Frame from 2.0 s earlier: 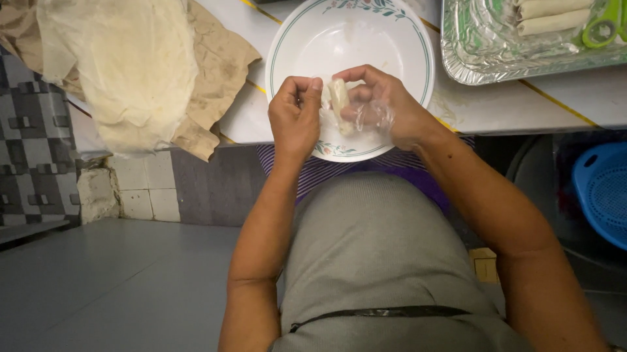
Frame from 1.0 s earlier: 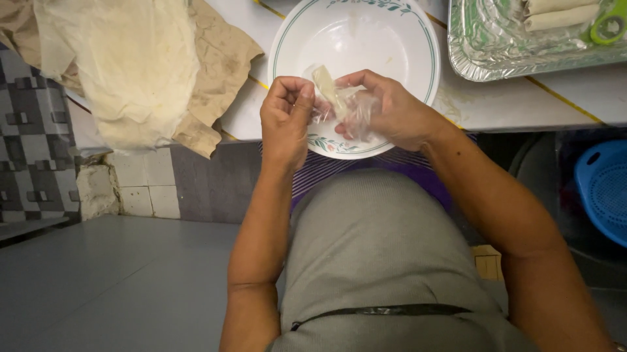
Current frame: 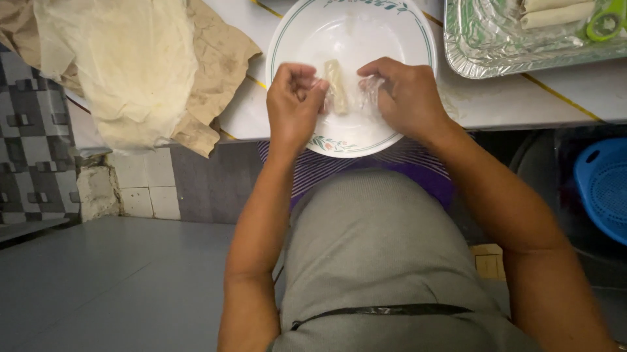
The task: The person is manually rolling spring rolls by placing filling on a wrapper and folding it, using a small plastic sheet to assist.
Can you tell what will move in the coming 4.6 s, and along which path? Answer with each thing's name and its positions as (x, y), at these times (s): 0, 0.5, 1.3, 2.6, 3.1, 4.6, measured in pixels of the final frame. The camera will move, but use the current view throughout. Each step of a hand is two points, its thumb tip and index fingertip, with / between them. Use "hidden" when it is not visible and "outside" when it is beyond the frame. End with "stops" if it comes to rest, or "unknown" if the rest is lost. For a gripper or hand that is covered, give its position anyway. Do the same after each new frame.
small clear plastic sheet: (357, 95) (363, 92) (357, 96) (332, 102) (334, 104) (339, 105)
left hand: (324, 81)/(314, 75) (320, 75)/(310, 62) (309, 74)/(301, 62) (351, 134)/(352, 130) (349, 139)/(353, 133) (318, 114)/(326, 107)
right hand: (387, 92)/(362, 75) (397, 94)/(379, 83) (372, 92)/(365, 83) (341, 100)/(347, 96) (330, 94)/(355, 95) (356, 88)/(356, 88)

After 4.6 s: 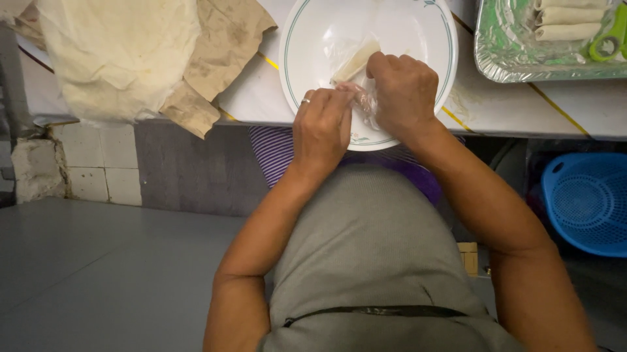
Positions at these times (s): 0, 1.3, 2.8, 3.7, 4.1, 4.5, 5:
pale spring roll: (357, 62) (364, 62) (361, 74) (376, 60) (373, 68) (355, 54) (343, 58)
small clear plastic sheet: (360, 93) (381, 91) (385, 92) (402, 79) (393, 94) (377, 76) (370, 91)
left hand: (342, 99)/(351, 93) (349, 58)/(339, 48) (333, 68)/(329, 73) (358, 74)/(342, 61) (357, 69)/(351, 74) (341, 68)/(334, 70) (327, 50)/(321, 66)
right hand: (375, 78)/(376, 77) (388, 78)/(394, 76) (364, 75)/(363, 41) (384, 54)/(390, 25) (366, 87)/(368, 46) (364, 79)/(374, 43) (366, 74)/(364, 69)

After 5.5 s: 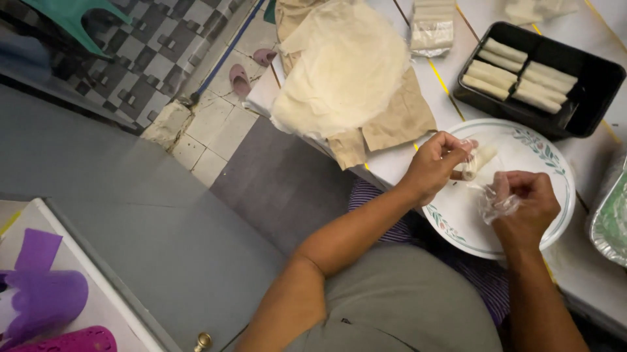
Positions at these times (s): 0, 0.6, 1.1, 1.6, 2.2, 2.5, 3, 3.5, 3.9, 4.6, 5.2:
pale spring roll: (479, 161) (480, 157) (483, 157) (489, 160) (501, 162) (507, 166) (491, 162) (469, 157) (482, 167) stops
small clear plastic sheet: (492, 194) (486, 185) (487, 186) (495, 192) (495, 191) (499, 196) (496, 195) (481, 176) (496, 186) (489, 187) (481, 188)
left hand: (470, 147)/(461, 154) (470, 140)/(462, 146) (473, 137)/(465, 141) (479, 139)/(471, 147) (502, 147)/(490, 154) (509, 153)/(499, 156) (485, 138)/(475, 145) (455, 138)/(448, 136) (459, 153)/(455, 158) (476, 139)/(463, 149) (473, 147)/(460, 156)
right hand: (502, 172)/(510, 182) (500, 173)/(498, 163) (489, 169)/(502, 177) (503, 174)/(513, 186) (482, 184)/(499, 181) (495, 183)/(508, 187) (490, 178)/(505, 186) (484, 168)/(500, 175) (504, 173)/(517, 175) (475, 188)/(496, 189) (487, 184)/(495, 194)

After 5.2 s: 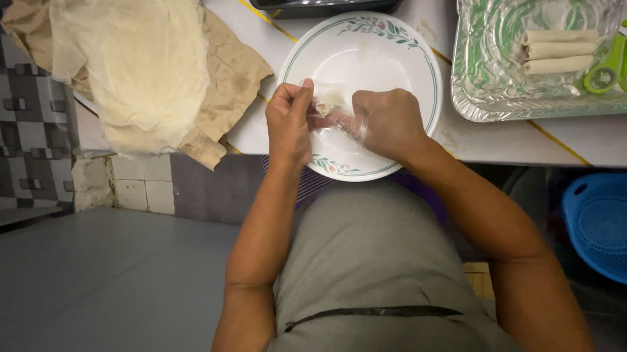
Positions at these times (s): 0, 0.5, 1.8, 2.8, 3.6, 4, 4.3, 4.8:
pale spring roll: (329, 102) (318, 113) (324, 115) (322, 99) (331, 100) (317, 95) (313, 95) (326, 93)
small clear plastic sheet: (343, 119) (342, 124) (347, 115) (349, 97) (354, 96) (341, 92) (338, 94) (355, 91)
left hand: (308, 82)/(306, 97) (295, 86)/(294, 100) (297, 112)/(321, 95) (299, 96)/(299, 89) (297, 97)/(310, 76) (285, 92)/(292, 94) (275, 85)/(281, 91) (299, 107)/(305, 94)
right hand: (346, 112)/(359, 118) (328, 111)/(329, 105) (325, 94)/(336, 92) (327, 72)/(332, 64) (336, 91)/(344, 72) (337, 64)/(343, 68) (330, 89)/(341, 77) (344, 64)/(350, 62)

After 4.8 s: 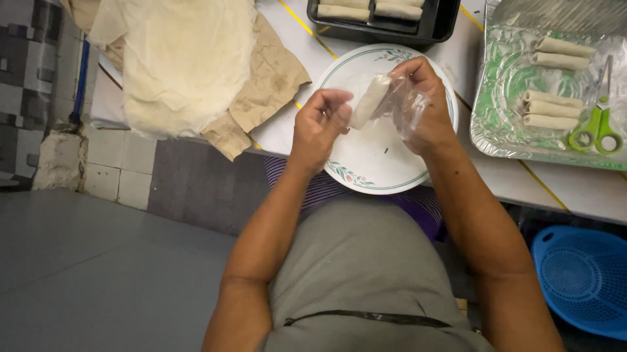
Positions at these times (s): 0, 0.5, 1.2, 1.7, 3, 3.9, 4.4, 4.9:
pale spring roll: (370, 101) (369, 98) (363, 95) (361, 99) (349, 99) (325, 114) (329, 119) (329, 119)
small clear plastic sheet: (398, 104) (394, 102) (383, 107) (381, 110) (369, 100) (360, 106) (361, 108) (367, 102)
left hand: (348, 108)/(350, 99) (356, 114)/(348, 118) (346, 109)/(342, 110) (332, 99)/(336, 108) (319, 97)/(318, 87) (336, 120)/(333, 98) (334, 133)/(336, 103) (337, 127)/(340, 106)
right hand: (394, 78)/(398, 78) (390, 77)/(395, 84) (363, 100)/(372, 86) (364, 105)/(371, 89) (357, 85)/(366, 79) (350, 88)/(350, 92) (350, 89)/(354, 91) (358, 83)/(361, 81)

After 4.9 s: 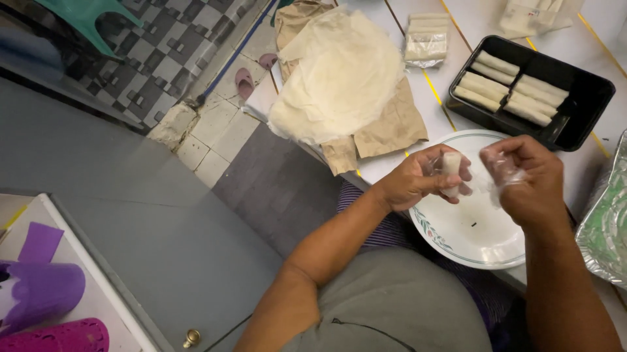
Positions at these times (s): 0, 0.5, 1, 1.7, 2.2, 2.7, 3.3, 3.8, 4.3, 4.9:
pale spring roll: (451, 173) (454, 167) (457, 169) (458, 165) (458, 173) (468, 173) (455, 180) (449, 175) (441, 161) (463, 162)
left hand: (458, 181)/(464, 167) (465, 177)/(461, 158) (448, 156)/(458, 158) (447, 160)/(439, 159) (439, 154)/(432, 163) (443, 171)/(453, 151) (455, 196)/(456, 165) (458, 182)/(454, 171) (455, 170)/(446, 158) (469, 180)/(478, 152)
right hand: (484, 155)/(489, 155) (482, 156)/(487, 157) (492, 154)/(496, 159) (494, 154)/(496, 161) (488, 150)/(497, 166) (483, 163)/(496, 179) (494, 149)/(496, 164) (482, 157)/(489, 166) (486, 161)/(489, 165) (485, 168)/(492, 166)

